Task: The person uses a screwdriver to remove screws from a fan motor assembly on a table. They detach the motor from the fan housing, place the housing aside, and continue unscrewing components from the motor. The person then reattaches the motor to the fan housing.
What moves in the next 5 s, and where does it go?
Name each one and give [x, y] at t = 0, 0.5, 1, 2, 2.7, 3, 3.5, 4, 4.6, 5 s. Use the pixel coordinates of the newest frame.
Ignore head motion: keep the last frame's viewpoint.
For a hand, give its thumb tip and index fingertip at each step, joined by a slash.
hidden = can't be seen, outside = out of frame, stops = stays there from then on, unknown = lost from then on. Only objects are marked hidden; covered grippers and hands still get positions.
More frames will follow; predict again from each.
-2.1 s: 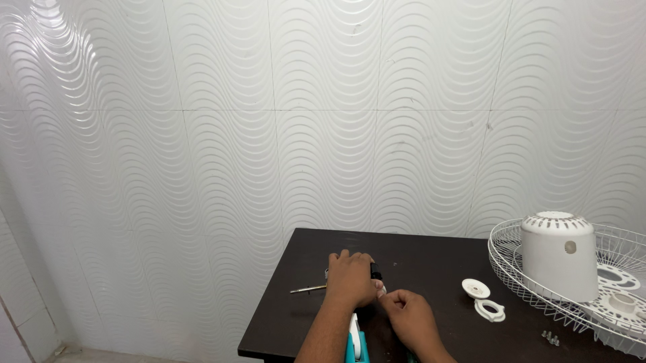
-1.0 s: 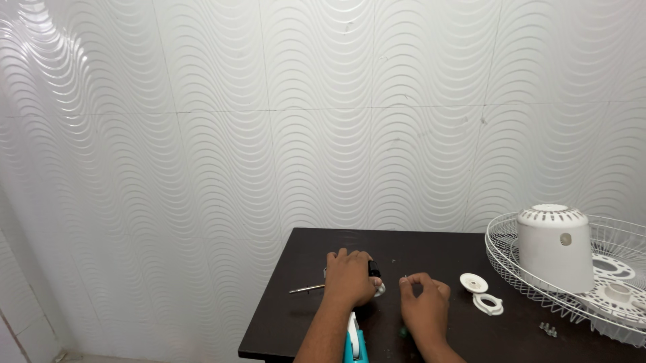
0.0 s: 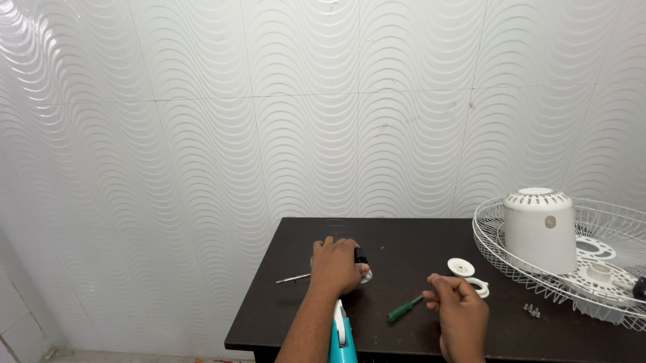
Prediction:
green screwdriver: [407, 308] [407, 308] [407, 308] [407, 308] [407, 308] [407, 308] [407, 308] [407, 308] [407, 308] [404, 282]
small metal screw: hidden hidden hidden [498, 314] [505, 314] [509, 306] [519, 305] hidden hidden hidden
right hand: [436, 278]/[432, 280] [493, 306]/[489, 298] [520, 303]/[509, 304] [505, 340]/[506, 330] [480, 336]/[487, 317] [491, 327]/[497, 311] [496, 325]/[505, 310] [504, 325]/[512, 310] [482, 328]/[485, 322] [373, 312]/[393, 292]

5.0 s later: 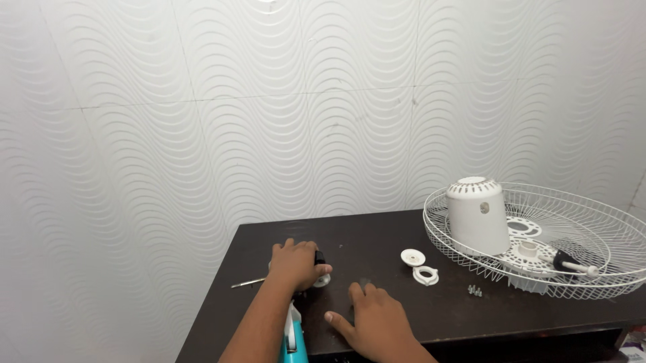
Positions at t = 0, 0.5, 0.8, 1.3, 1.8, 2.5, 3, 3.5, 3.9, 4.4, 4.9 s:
green screwdriver: [363, 282] [327, 292] [325, 289] [326, 289] [327, 291] [327, 289] [326, 289] [319, 284] [321, 290] stops
small white gear piece: [322, 279] [319, 274] [313, 269] [313, 270] [313, 270] [313, 269] [313, 270] stops
left hand: [330, 269]/[314, 253] [327, 263]/[310, 252] [322, 258]/[306, 249] [321, 258]/[305, 249] [323, 258]/[306, 249] [323, 258]/[306, 250] [323, 259]/[306, 249] stops
right hand: [335, 315]/[354, 293] [331, 297]/[328, 289] [332, 287]/[321, 289] [333, 285]/[324, 281] [333, 286]/[324, 283] [332, 286]/[325, 281] [331, 285]/[325, 281] [321, 285]/[320, 296] [316, 292]/[324, 294] [317, 294]/[323, 292] [319, 297]/[324, 299]

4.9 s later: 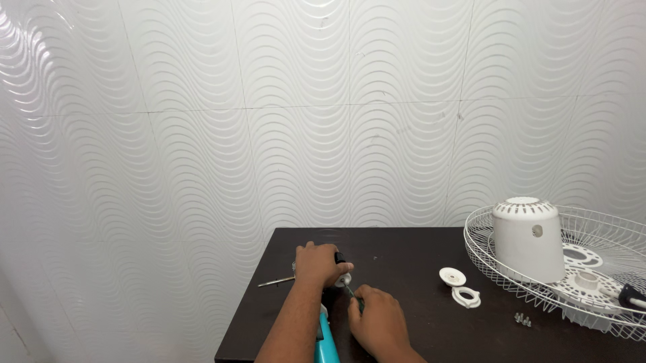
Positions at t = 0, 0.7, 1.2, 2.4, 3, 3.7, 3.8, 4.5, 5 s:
left hand: [354, 268]/[335, 258] [354, 269]/[335, 259] [355, 272]/[335, 263] [357, 276]/[338, 268] stops
right hand: [354, 303]/[358, 306] [354, 311]/[359, 306] [356, 306]/[359, 308] [361, 309]/[364, 313] [364, 308]/[362, 314] [368, 309]/[363, 308] [369, 309]/[364, 308] [367, 311]/[365, 307] [361, 305]/[366, 306]

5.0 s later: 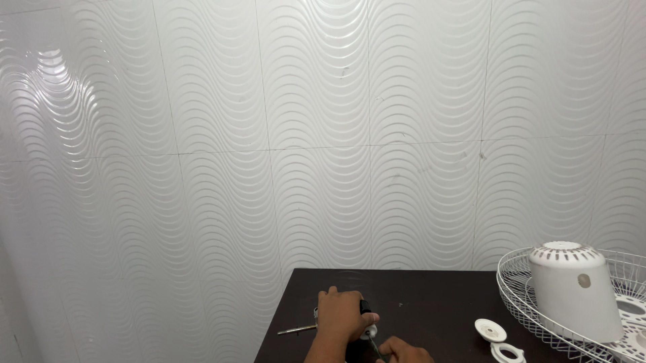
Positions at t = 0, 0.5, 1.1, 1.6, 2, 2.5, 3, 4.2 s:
green screwdriver: [378, 353] [378, 353] [373, 351] [374, 352] [374, 353] [371, 344] stops
fan motor with shaft on teal stand: [343, 318] [341, 316] [341, 315] [340, 312] [340, 310] [341, 310] [340, 308] [339, 305]
small white gear piece: [369, 332] [368, 330] [366, 328] [367, 325] [366, 324] stops
left hand: [379, 322]/[359, 313] [377, 321]/[356, 309] [362, 323]/[356, 304] [357, 324]/[355, 301] [368, 317]/[355, 299] [374, 317]/[355, 298] [375, 315]/[353, 305] [376, 311]/[354, 302]
right hand: [381, 354]/[386, 355] [379, 362]/outside [375, 359]/outside [370, 355]/outside [369, 360]/[378, 360] [373, 354]/outside [370, 348]/[380, 354] [374, 351]/[379, 353]

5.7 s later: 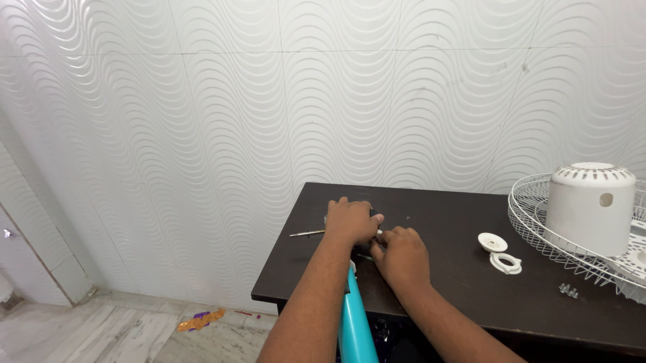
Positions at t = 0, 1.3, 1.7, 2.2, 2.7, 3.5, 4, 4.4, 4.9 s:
left hand: [381, 219]/[367, 216] [379, 215]/[366, 216] [379, 215]/[367, 214] [378, 215]/[366, 214] [378, 217]/[366, 215] [378, 216]/[366, 214] [383, 223]/[364, 213] [383, 233]/[364, 212] [382, 234]/[365, 215]
right hand: [374, 246]/[381, 244] [373, 241]/[382, 247] [373, 241]/[381, 247] [372, 241]/[380, 245] [373, 240]/[380, 247] [376, 240]/[385, 248] [385, 234]/[394, 242] [397, 242]/[400, 240] [533, 299]/[542, 292]

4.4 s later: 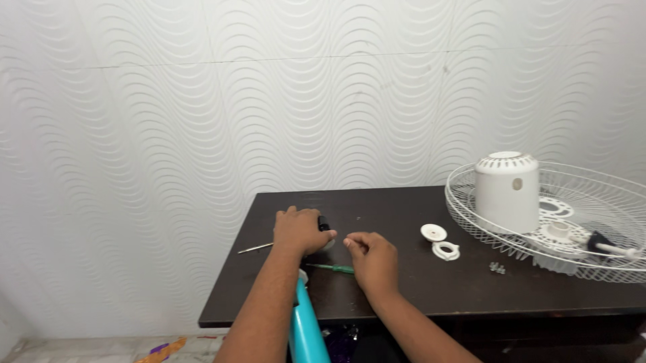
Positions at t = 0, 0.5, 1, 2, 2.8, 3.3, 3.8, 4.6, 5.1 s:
fan motor with shaft on teal stand: [302, 234] [302, 234] [299, 233] [298, 234] [299, 235] [300, 237] [295, 239] [298, 242] [300, 248]
small white gear piece: [329, 243] [329, 243] [329, 243] [329, 243] [329, 243] [329, 243] [329, 243] [318, 249] [328, 259]
left hand: [335, 235]/[316, 217] [334, 236]/[317, 219] [333, 236]/[315, 221] [332, 235]/[314, 219] [334, 238]/[316, 222] [332, 239]/[314, 224] [320, 240]/[309, 225] [319, 215]/[315, 227] [322, 227]/[315, 237]
right hand: [347, 241]/[350, 239] [472, 276]/[479, 269] [519, 276]/[525, 270] [520, 291]/[519, 280] [515, 292]/[516, 276] [465, 301]/[473, 277] [334, 252]/[338, 238] [329, 255]/[324, 239] [340, 250]/[335, 244]

